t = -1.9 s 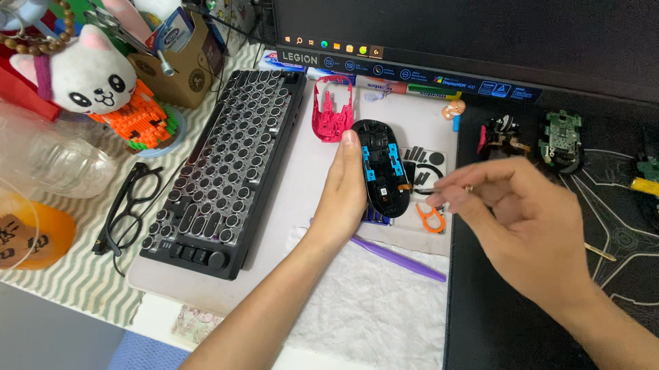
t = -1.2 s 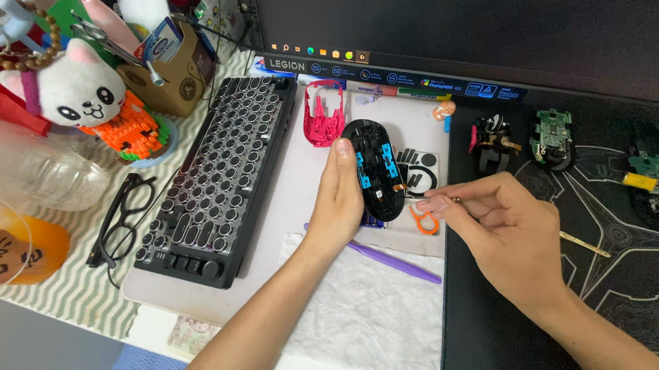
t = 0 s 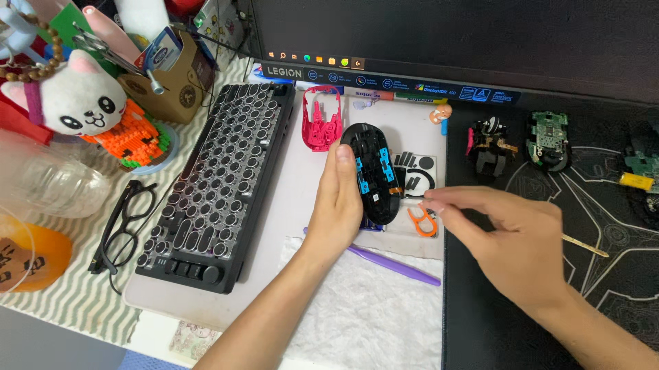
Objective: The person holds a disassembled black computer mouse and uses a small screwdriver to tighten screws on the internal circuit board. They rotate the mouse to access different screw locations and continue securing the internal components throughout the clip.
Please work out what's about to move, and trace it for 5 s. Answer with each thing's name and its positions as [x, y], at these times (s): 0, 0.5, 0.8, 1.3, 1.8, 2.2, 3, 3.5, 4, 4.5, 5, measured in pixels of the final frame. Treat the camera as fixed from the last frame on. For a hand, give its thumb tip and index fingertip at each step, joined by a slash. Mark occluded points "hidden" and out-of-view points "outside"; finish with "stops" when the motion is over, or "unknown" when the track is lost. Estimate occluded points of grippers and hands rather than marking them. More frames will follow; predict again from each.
black mouse shell with blue inner parts: [371, 174] [415, 185] [387, 168] [320, 150] [320, 150] [322, 151] [331, 155] [358, 164] [382, 176] [381, 174] [378, 171]
small silver screwdriver: [424, 198] [453, 192] [489, 194] [408, 232] [403, 228] [402, 229] [403, 192] [400, 216] [473, 208] [437, 213] [422, 216]
left hand: [344, 151]/[369, 146] [426, 209]/[431, 154] [393, 181]/[401, 132] [267, 136]/[315, 116] [269, 135]/[321, 118] [271, 136]/[322, 121] [281, 137]/[337, 125] [310, 136]/[371, 129] [334, 145]/[401, 143] [336, 152]/[405, 151] [331, 153]/[400, 154]
right hand: [437, 205]/[429, 203] [470, 186]/[471, 176] [501, 172]/[483, 162] [388, 252]/[386, 245] [385, 244]/[384, 242] [385, 243]/[382, 236] [404, 211]/[401, 209] [394, 233]/[388, 231] [471, 223]/[438, 201] [438, 217]/[453, 214] [422, 219]/[432, 217]

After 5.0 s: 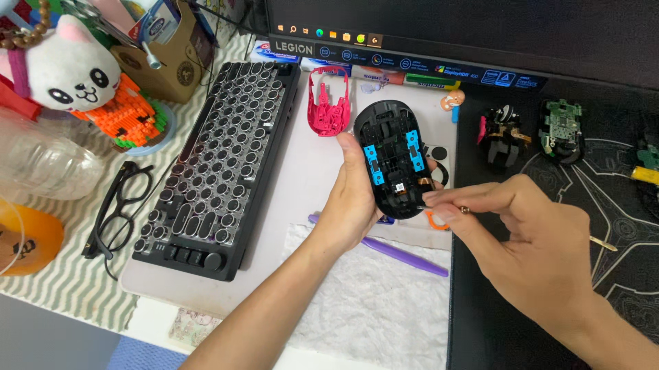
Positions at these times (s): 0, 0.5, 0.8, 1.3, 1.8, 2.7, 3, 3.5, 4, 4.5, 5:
small silver screwdriver: [443, 208] [446, 209] [447, 207] [450, 202] [448, 204] [439, 207] [429, 204] [435, 210] [432, 210] stops
left hand: [346, 138]/[415, 141] [345, 136]/[415, 143] [344, 136]/[418, 144] [348, 135]/[421, 146] [342, 134]/[417, 142] [346, 136]/[416, 149] [349, 141]/[398, 150] [362, 144]/[381, 126] [357, 137]/[410, 150] [357, 138]/[395, 130] [359, 142]/[395, 131]
right hand: [442, 210]/[454, 209] [442, 213]/[449, 209] [445, 210]/[450, 206] [452, 204]/[457, 198] [448, 207]/[457, 204] [436, 214]/[446, 210] [436, 213]/[445, 209] [452, 212]/[449, 213] [440, 225]/[438, 216] [447, 210]/[428, 200] [425, 215]/[436, 190]

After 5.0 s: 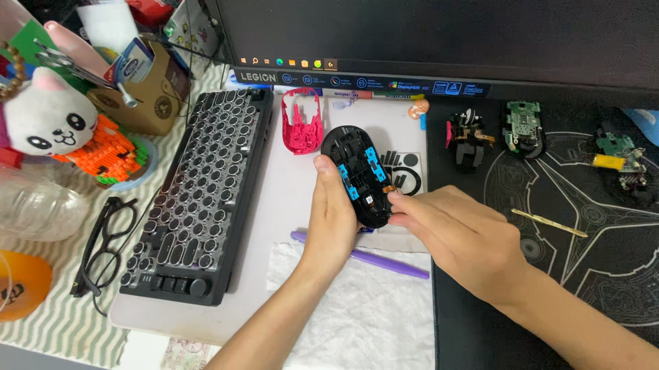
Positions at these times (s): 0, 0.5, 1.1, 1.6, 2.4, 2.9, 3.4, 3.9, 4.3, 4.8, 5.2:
black mouse shell with blue inner parts: [357, 177] [352, 173] [359, 174] [371, 175] [385, 175] [355, 164] [350, 169] [401, 196] [411, 201] [391, 191] [384, 186]
small silver screwdriver: [394, 213] [392, 211] [414, 200] [414, 194] [402, 219] [418, 216] [445, 173] [450, 230] [430, 240] [475, 191] [428, 179]
left hand: [321, 159]/[360, 144] [317, 159]/[346, 140] [327, 161]/[344, 134] [346, 175]/[367, 138] [359, 187]/[383, 140] [336, 158]/[354, 127] [304, 144]/[369, 141] [371, 164]/[428, 175] [390, 174]/[439, 180] [360, 160]/[419, 173] [348, 157]/[404, 157]
right hand: [392, 222]/[396, 198] [411, 214]/[383, 185] [409, 210]/[405, 169] [410, 203]/[410, 189] [391, 222]/[386, 218] [397, 213]/[397, 206] [430, 191]/[422, 172] [438, 219]/[434, 208] [425, 228]/[420, 216] [472, 203]/[443, 188] [421, 183]/[418, 174]

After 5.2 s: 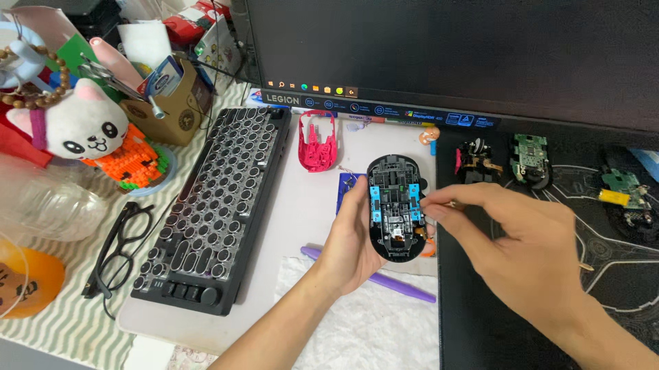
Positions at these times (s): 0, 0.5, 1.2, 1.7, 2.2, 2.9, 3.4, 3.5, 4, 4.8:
small silver screwdriver: [441, 205] [429, 202] [420, 204] [413, 198] [415, 201] [422, 200] [425, 217] [424, 217] [427, 188] [421, 197]
right hand: [434, 207]/[431, 199] [427, 205]/[423, 198] [418, 215]/[413, 201] [415, 206]/[407, 189] [417, 205]/[411, 192] [408, 214]/[406, 172] [436, 205]/[406, 175] [436, 208]/[398, 172] [411, 207]/[423, 182] [412, 203]/[415, 200]

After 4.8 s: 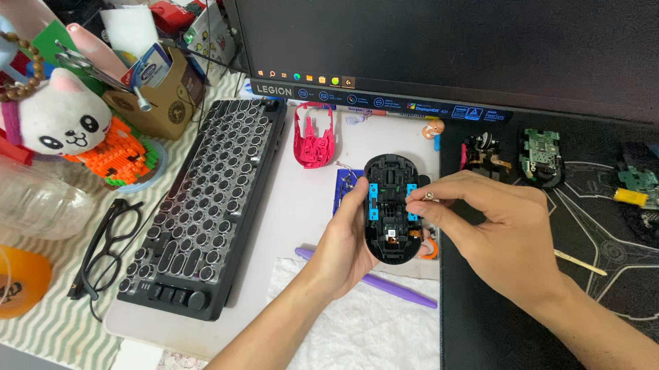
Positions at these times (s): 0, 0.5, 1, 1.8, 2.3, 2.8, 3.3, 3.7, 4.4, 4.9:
black mouse shell with blue inner parts: [392, 209] [391, 209] [394, 209] [391, 209] [333, 161] [364, 180] [357, 178] [374, 186] [369, 187] [377, 193]
small silver screwdriver: [422, 198] [420, 200] [420, 202] [427, 195] [404, 220] [401, 216] [409, 208] [419, 221] [430, 206] [422, 211]
left hand: [364, 179]/[412, 184] [364, 177]/[413, 186] [365, 180]/[411, 185] [365, 179]/[410, 183] [344, 169]/[338, 154] [393, 238]/[350, 137] [393, 221]/[344, 131] [337, 182]/[383, 161] [327, 168]/[383, 157] [335, 172]/[394, 163]
right hand: [412, 204]/[416, 202] [412, 205]/[413, 203] [411, 206]/[416, 202] [423, 200]/[418, 192] [402, 228]/[404, 224] [395, 227]/[401, 221] [412, 204]/[420, 198] [408, 222]/[408, 213] [418, 208]/[424, 203] [413, 208]/[418, 209]

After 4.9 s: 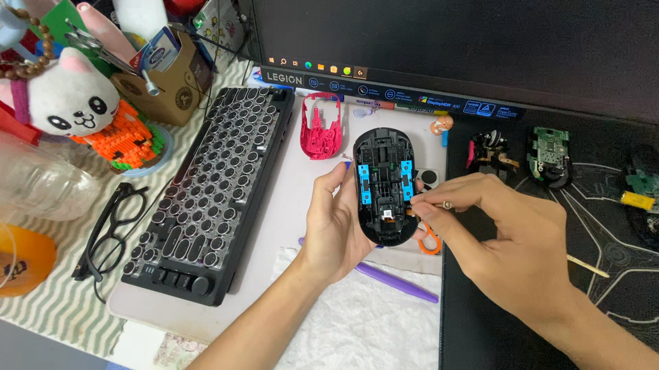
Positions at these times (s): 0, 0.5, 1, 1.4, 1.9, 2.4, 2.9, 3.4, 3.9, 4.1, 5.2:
black mouse shell with blue inner parts: [386, 187] [390, 188] [389, 188] [390, 195] [391, 189] [395, 194] [396, 197] [393, 193] [393, 193] [402, 195] [442, 214]
small silver screwdriver: [432, 207] [427, 204] [429, 205] [421, 212] [414, 208] [415, 218] [416, 219] [415, 213] [422, 207] [420, 213] [458, 247]
left hand: [345, 165]/[405, 158] [349, 167]/[404, 157] [352, 166]/[401, 161] [371, 175]/[395, 176] [368, 169]/[399, 166] [374, 174]/[402, 168] [375, 175]/[404, 174] [367, 171]/[402, 168] [368, 170]/[407, 169] [373, 176]/[401, 156] [418, 239]/[457, 179]
right hand: [423, 204]/[429, 204] [420, 208]/[426, 209] [419, 208]/[421, 208] [425, 211]/[416, 211] [422, 216]/[410, 211] [414, 219]/[439, 226] [439, 228]/[415, 219] [423, 218]/[410, 203] [427, 214]/[422, 197] [428, 216]/[422, 206] [473, 256]/[472, 253]

